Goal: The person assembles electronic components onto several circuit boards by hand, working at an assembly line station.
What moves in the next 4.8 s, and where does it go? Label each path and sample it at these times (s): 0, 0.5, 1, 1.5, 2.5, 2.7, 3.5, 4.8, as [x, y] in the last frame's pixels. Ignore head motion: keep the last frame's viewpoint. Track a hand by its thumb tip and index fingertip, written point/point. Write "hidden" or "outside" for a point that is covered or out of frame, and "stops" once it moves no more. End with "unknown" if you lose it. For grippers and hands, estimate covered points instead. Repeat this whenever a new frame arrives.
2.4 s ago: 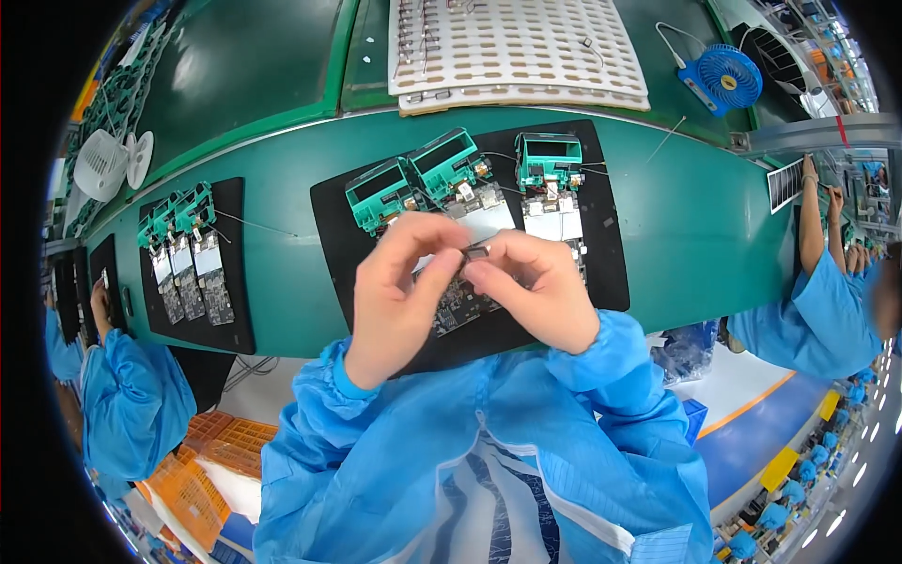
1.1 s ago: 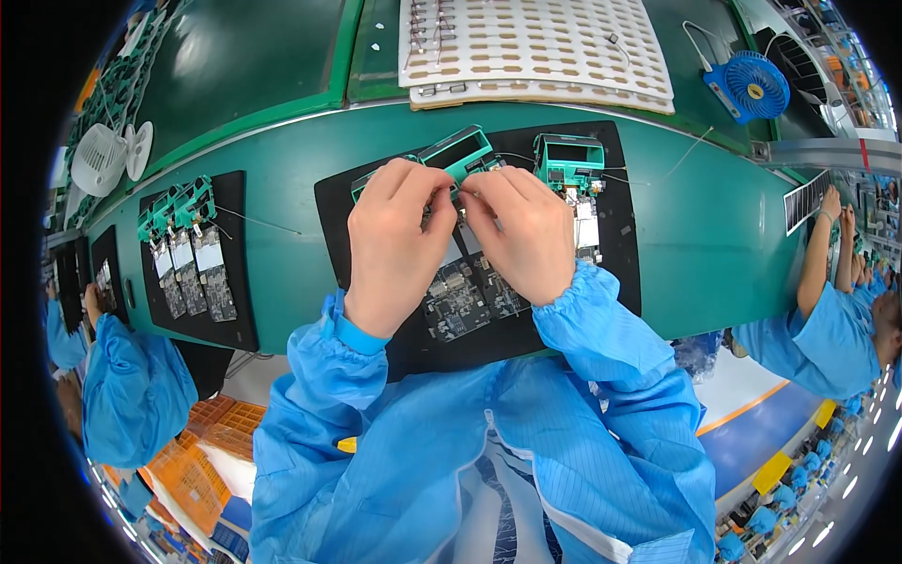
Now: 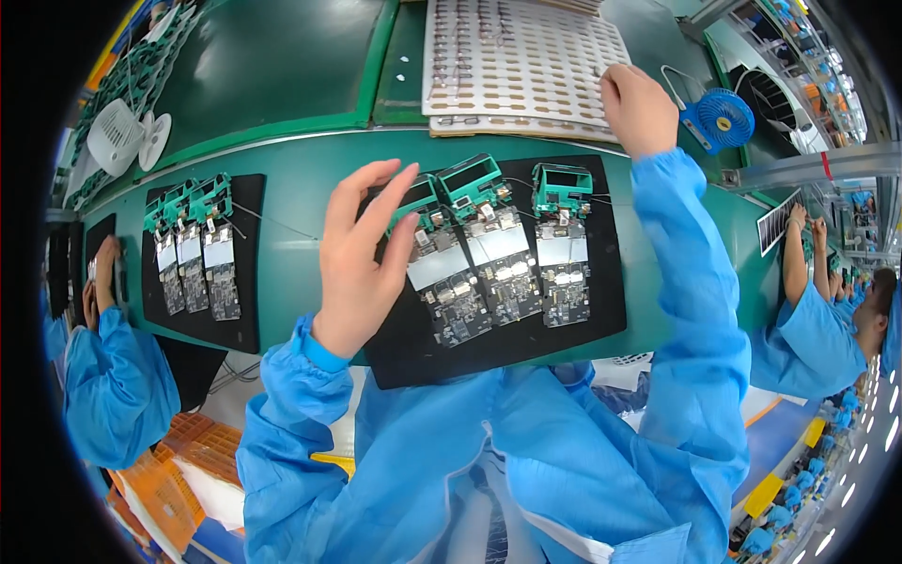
black mat with three circuit boards: [490, 268] [490, 268] [490, 268] [490, 268] [490, 268] [490, 268] [500, 239] [781, 273]
black mat with three circuit boards: [203, 262] [203, 262] [203, 262] [203, 262] [203, 262] [203, 262] [203, 262] [212, 278]
small wired component: [603, 76] [404, 244] [404, 227] [402, 222] [396, 222] [397, 226] hidden hidden
left hand: [407, 221]/[412, 170] [393, 255]/[401, 235] [395, 233]/[395, 221] [386, 249]/[401, 223] [376, 231]/[384, 221] [383, 225]/[390, 218] [347, 228]/[359, 197] [144, 295]/[140, 296]
right hand: [603, 82]/[605, 82] [415, 250]/[415, 250] [420, 239]/[426, 234] [464, 221]/[467, 213] [452, 221]/[459, 221] [430, 234]/[438, 228] [605, 364]/[604, 368] [657, 372]/[668, 353]

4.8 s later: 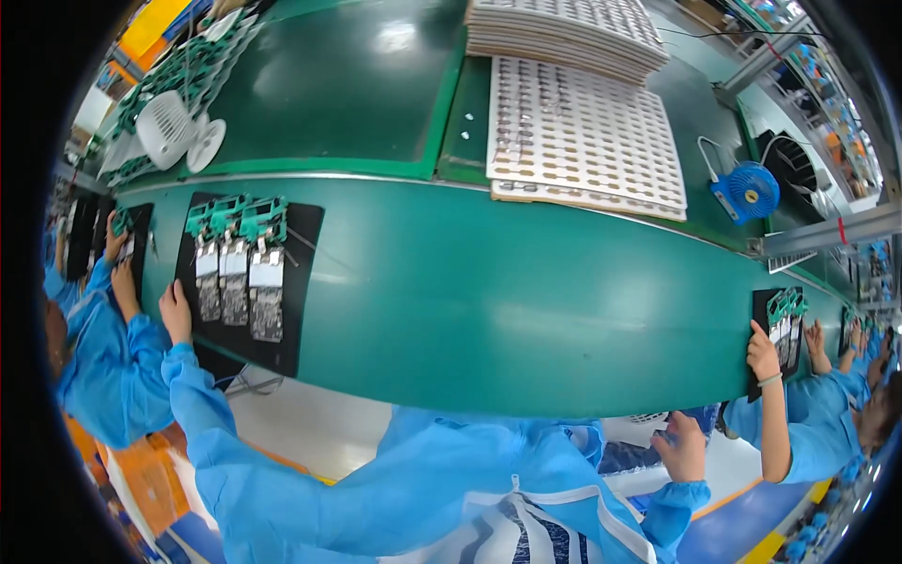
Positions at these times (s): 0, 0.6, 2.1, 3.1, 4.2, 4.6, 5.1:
black mat with three circuit boards: [247, 282] [321, 309] [535, 295] stops
white slotted component tray: [584, 134] [584, 134] [601, 116] [595, 130] stops
left hand: [176, 282]/[171, 282] [215, 340]/[212, 327] [517, 119]/[524, 112] [584, 311]/[622, 294] [607, 254]/[614, 243] [595, 257]/[614, 242] [545, 259]/[549, 247]
right hand: [665, 428]/[678, 411] [583, 177]/[583, 172] [553, 173]/[550, 162] [613, 311]/[614, 306] [618, 274]/[616, 276] [617, 294]/[607, 299] [570, 283]/[573, 276]

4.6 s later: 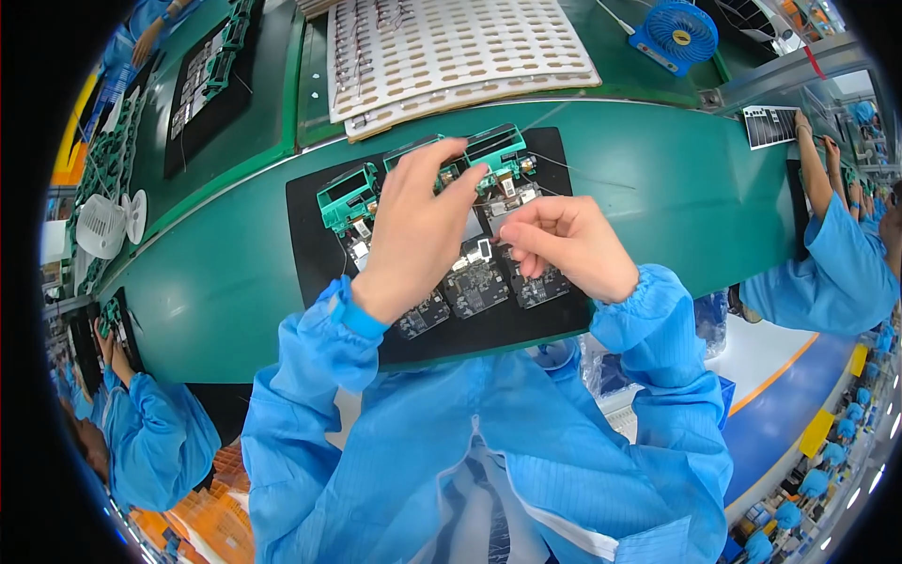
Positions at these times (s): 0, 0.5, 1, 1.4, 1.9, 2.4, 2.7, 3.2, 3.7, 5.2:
left hand: [460, 201]/[477, 175] [398, 226]/[396, 212] [406, 199]/[407, 184] [388, 227]/[404, 192] [348, 265]/[350, 254] [347, 235]/[345, 222] [342, 258]/[345, 226] [332, 254]/[348, 224] [331, 244]/[338, 228] [320, 254]/[319, 251]
right hand: [504, 235]/[499, 243] [439, 241]/[440, 232] [439, 218]/[443, 210] [437, 241]/[439, 246] [373, 266]/[377, 265] [372, 247]/[369, 239] [422, 219]/[416, 211] [486, 189]/[495, 195] [413, 204]/[417, 205] [447, 183]/[453, 182]

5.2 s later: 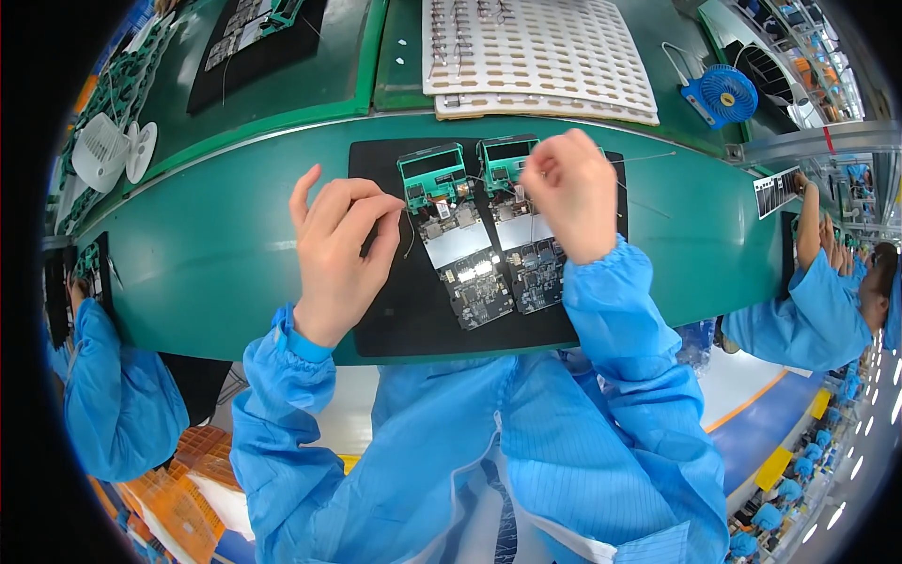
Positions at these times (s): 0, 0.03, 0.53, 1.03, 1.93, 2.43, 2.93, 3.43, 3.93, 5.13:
black mat with three circuit boards: [489, 247] [489, 247] [489, 247] [510, 235] [753, 244] [753, 244] [753, 244] [753, 244] [753, 244] hidden
black mat with three circuit boards: [93, 276] [93, 276] [93, 276] [93, 276] [93, 276] [93, 276] [227, 295] [280, 266] [334, 262] [533, 221]
left hand: [386, 215]/[392, 209] [387, 216]/[393, 210] [451, 290]/[469, 268] [358, 248]/[354, 214] [588, 335]/[608, 298] [150, 314]/[142, 301] [153, 306]/[157, 302] [191, 306]/[196, 298] [231, 319]/[224, 294] [599, 182]/[611, 171]
right hand: [530, 168]/[539, 168] [540, 167]/[547, 167] [508, 306]/[511, 295] [636, 359]/[640, 356] [717, 273]/[721, 275] [491, 27]/[511, 28] [482, 34]/[510, 45] [490, 35]/[513, 46] [490, 27]/[506, 38] [611, 210]/[600, 216]

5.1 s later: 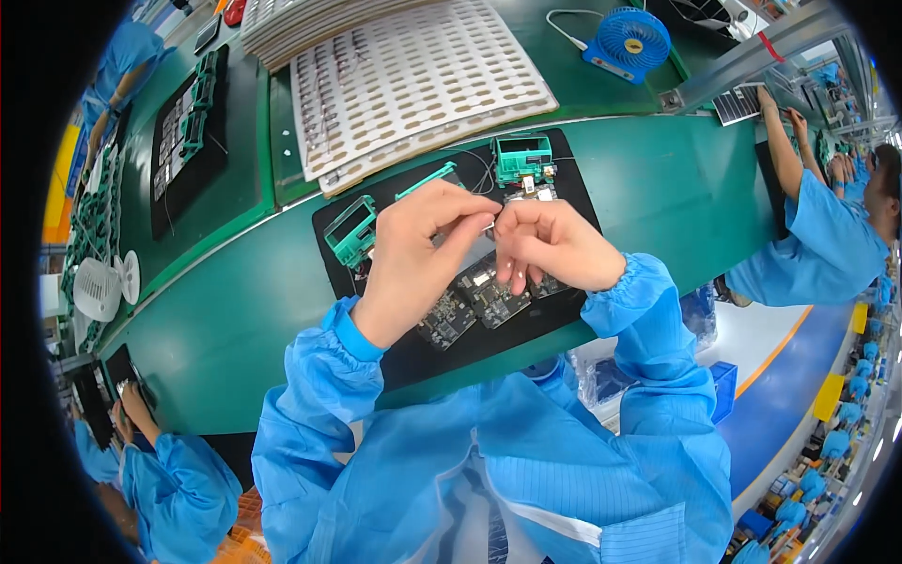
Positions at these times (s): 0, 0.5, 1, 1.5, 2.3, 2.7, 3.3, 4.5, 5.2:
left hand: [479, 220]/[490, 204] [509, 152]/[513, 139] [504, 169]/[519, 155] [436, 219]/[443, 165] [424, 233]/[427, 215] [420, 227]/[419, 219] [410, 265]/[430, 230] [375, 290]/[350, 243] [346, 273]/[339, 251]
right hand: [505, 240]/[499, 247] [525, 181]/[522, 190] [528, 180]/[525, 192] [532, 220]/[527, 225] [444, 232]/[443, 238] [447, 237]/[449, 230] [387, 108]/[387, 102] [387, 86]/[380, 82] [358, 240]/[356, 235]

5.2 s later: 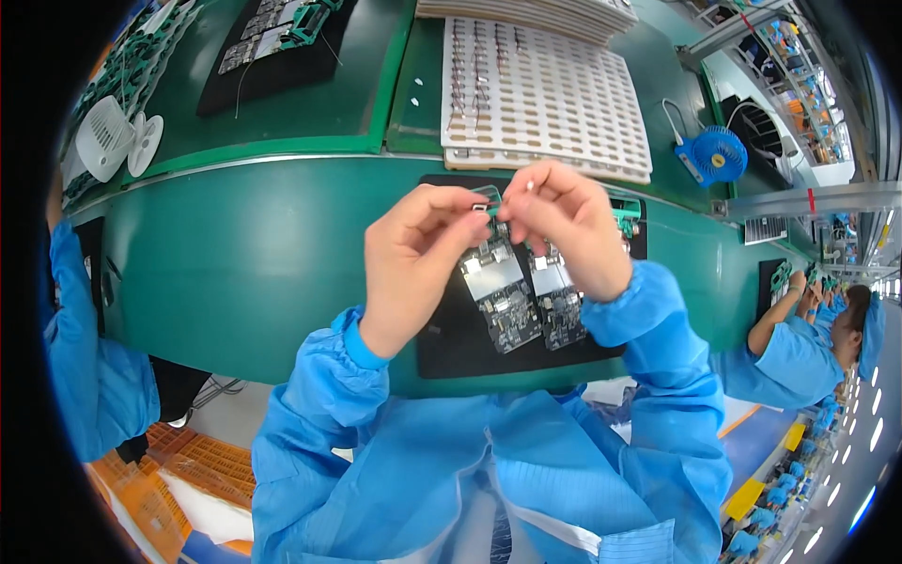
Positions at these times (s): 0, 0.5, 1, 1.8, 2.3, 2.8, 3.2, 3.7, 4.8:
black mat with three circuit boards: [533, 279] [533, 279] [533, 279] [533, 279] [533, 279] [533, 279] [533, 279] [598, 273] [732, 291]
small wired component: [481, 209] [473, 231] [468, 212] [463, 215] [462, 221] hidden hidden hidden hidden
left hand: [478, 223]/[479, 198] [459, 229]/[463, 216] [435, 236]/[461, 208] [427, 231]/[455, 213] [432, 235]/[449, 221] [448, 229]/[449, 218] [488, 312]/[508, 295] [481, 244]/[488, 221] [197, 138]/[189, 135]
right hand: [514, 197]/[507, 191] [492, 253]/[494, 245] [594, 219]/[595, 212] [616, 201]/[623, 207] [537, 228]/[546, 234] [575, 220]/[580, 224] [536, 327]/[543, 322] [622, 389]/[631, 381] [574, 112]/[574, 110]

